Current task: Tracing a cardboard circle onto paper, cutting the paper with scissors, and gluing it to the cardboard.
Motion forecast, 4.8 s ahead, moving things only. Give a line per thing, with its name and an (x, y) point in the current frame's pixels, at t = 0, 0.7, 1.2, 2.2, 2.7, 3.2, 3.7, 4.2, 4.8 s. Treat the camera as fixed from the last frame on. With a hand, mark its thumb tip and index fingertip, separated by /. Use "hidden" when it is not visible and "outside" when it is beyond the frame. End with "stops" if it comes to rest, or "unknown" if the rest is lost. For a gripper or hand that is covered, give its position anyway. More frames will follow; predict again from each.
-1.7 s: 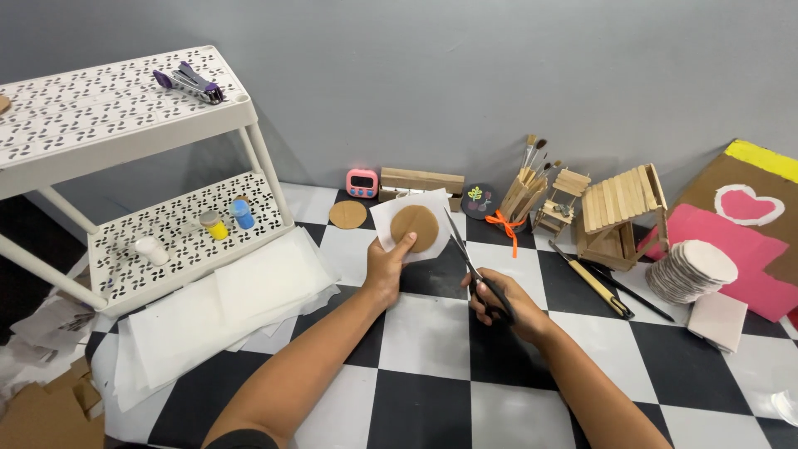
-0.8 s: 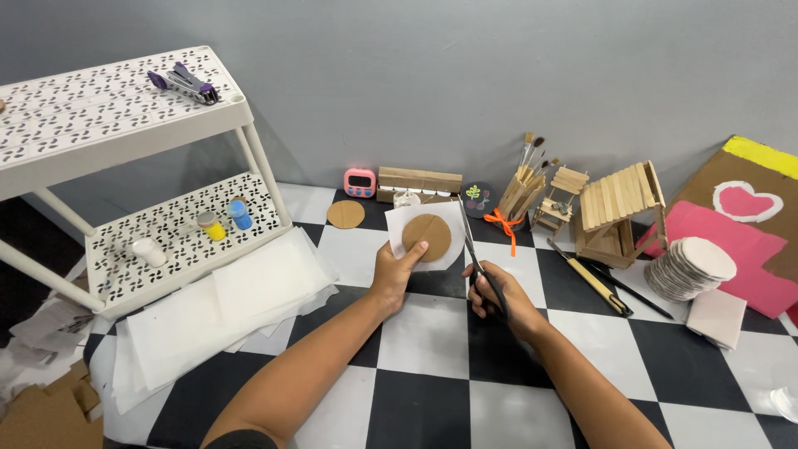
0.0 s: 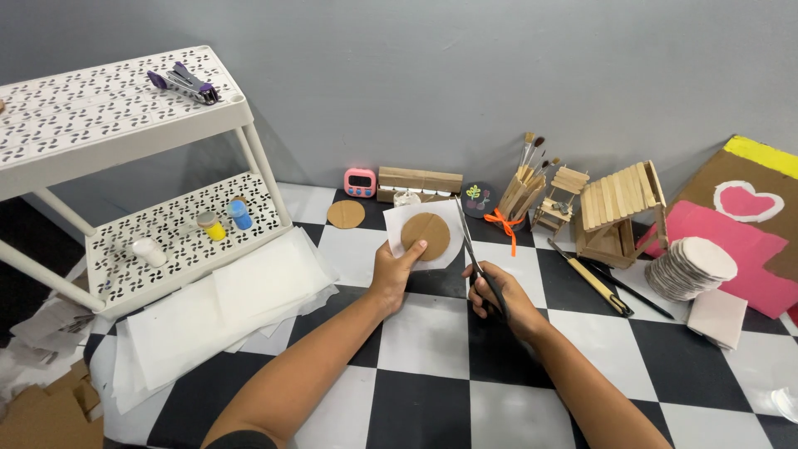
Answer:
black-handled scissors: (479, 269) (479, 270) (485, 272) (488, 272) (489, 272) (491, 263) (495, 260) (485, 263) (473, 270)
cardboard circle on white paper: (425, 236) (419, 235) (417, 238) (423, 245) (429, 252) (437, 262) (461, 274) (438, 260) (412, 239)
left hand: (427, 239)/(419, 234) (421, 240)/(413, 234) (419, 243)/(412, 235) (424, 251)/(420, 241) (432, 257)/(426, 248) (437, 270)/(432, 248) (458, 275)/(453, 249) (438, 253)/(433, 247) (413, 233)/(406, 227)
right hand: (471, 275)/(462, 276) (473, 281)/(467, 276) (480, 287)/(476, 280) (485, 291)/(482, 283) (485, 289)/(481, 281) (481, 283)/(482, 264) (473, 274)/(485, 255) (469, 274)/(475, 260) (469, 283)/(462, 278)

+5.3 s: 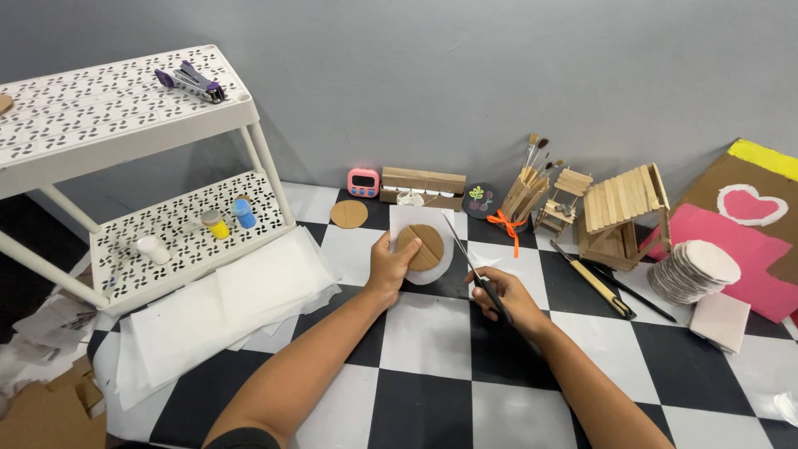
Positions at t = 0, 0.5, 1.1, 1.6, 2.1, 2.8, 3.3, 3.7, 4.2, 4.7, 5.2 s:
left hand: (421, 239)/(415, 233) (424, 241)/(417, 234) (417, 241)/(399, 222) (420, 241)/(405, 226) (422, 243)/(408, 225) (427, 245)/(414, 225) (429, 248)/(417, 228) (429, 246)/(416, 229) (423, 235)/(412, 217) (427, 239)/(418, 224) (427, 239)/(418, 223)

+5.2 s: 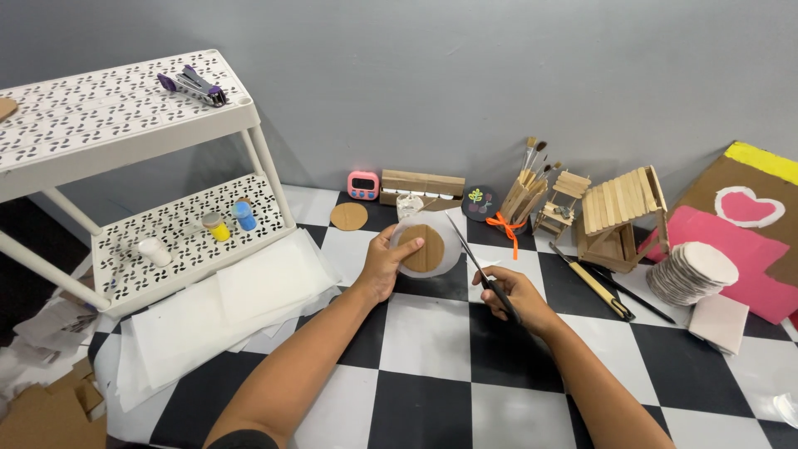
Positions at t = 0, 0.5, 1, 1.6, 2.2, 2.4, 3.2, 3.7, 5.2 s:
black-handled scissors: (483, 274) (480, 275) (483, 278) (489, 283) (520, 262) (537, 270) (439, 251) stops
cardboard circle on white paper: (421, 247) (417, 245) (423, 255) (418, 260) (405, 258) (408, 259) (316, 250) stops
white paper scraps: (490, 263) (490, 263) (490, 263) (490, 263) (490, 263) (490, 263) (477, 273) (435, 261) hidden
left hand: (426, 240)/(417, 225) (426, 239)/(416, 223) (432, 251)/(425, 232) (426, 256)/(422, 237) (407, 256)/(406, 231) (404, 254)/(408, 228) (464, 306)/(461, 288) (462, 326)/(465, 278) (492, 342)/(510, 285)
right hand: (476, 294)/(473, 283) (475, 297)/(474, 283) (481, 296)/(478, 283) (487, 304)/(484, 294) (520, 290)/(529, 266) (557, 298)/(550, 273) (480, 282)/(479, 255) (426, 309)/(433, 285) (475, 316)/(475, 280)

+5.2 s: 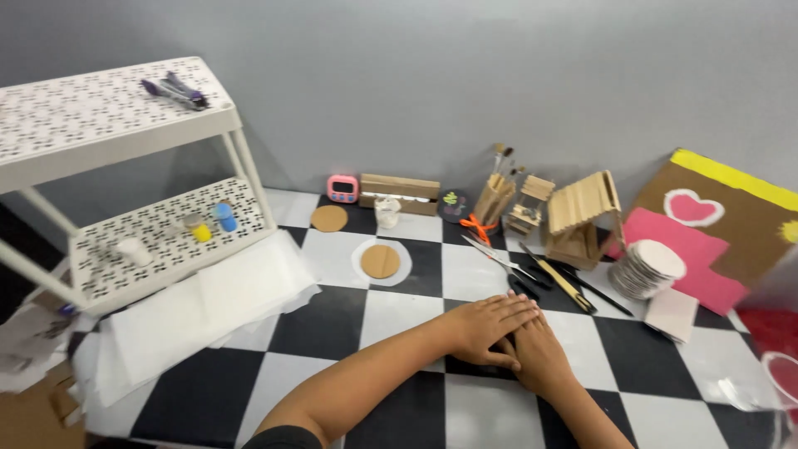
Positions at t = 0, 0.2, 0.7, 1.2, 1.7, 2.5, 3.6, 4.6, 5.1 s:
black-handled scissors: (510, 268) (510, 268) (510, 268) (510, 268) (510, 268) (528, 276) (535, 282) (475, 293) (505, 268)
cardboard circle on white paper: (380, 262) (380, 262) (433, 287) (434, 285) (455, 280) (441, 258) (423, 238) (422, 232) (455, 280)
left hand: (518, 369)/(537, 311) (495, 349)/(508, 295) (420, 268)/(415, 268) (418, 262)/(417, 264) (443, 279)/(437, 261) (429, 255)/(422, 243) (412, 235)/(402, 226) (413, 233)/(409, 229) (453, 273)/(454, 262)
right hand: (495, 339)/(497, 302) (467, 321)/(471, 286) (441, 320)/(442, 294) (438, 321)/(438, 296) (465, 295)/(488, 274) (539, 298)/(539, 284) (538, 311)/(536, 285) (475, 310)/(463, 311) (478, 297)/(489, 274)

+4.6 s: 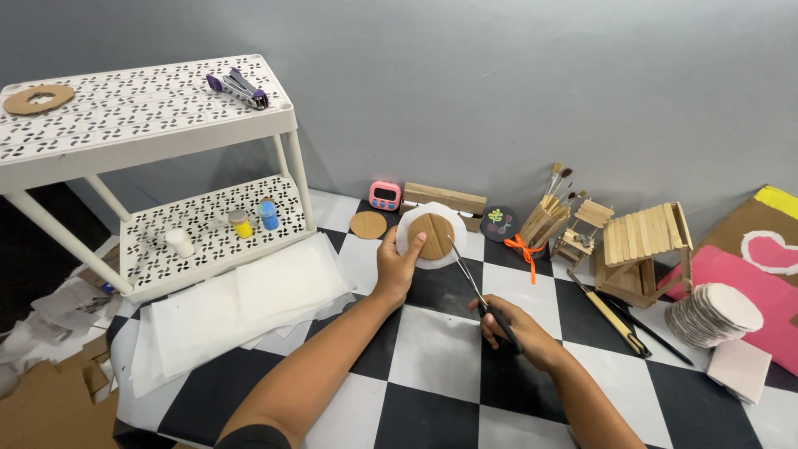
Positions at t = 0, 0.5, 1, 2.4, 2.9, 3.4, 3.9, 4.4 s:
black-handled scissors: (481, 299) (512, 275) (517, 277) (485, 289) (478, 294) stops
cardboard circle on white paper: (431, 236) (462, 286) (469, 280) (433, 219) (441, 224) (446, 228) stops
left hand: (422, 234)/(418, 230) (461, 275)/(462, 264) (460, 285)/(458, 264) (424, 225)/(415, 213) (430, 232)/(426, 220) (435, 236)/(431, 226) stops
right hand: (482, 311)/(470, 312) (486, 299)/(497, 276) (491, 297)/(506, 277) (482, 301)/(472, 294) (474, 306)/(464, 301) (475, 306)/(465, 302) (470, 309)/(465, 297) (468, 315)/(466, 298)

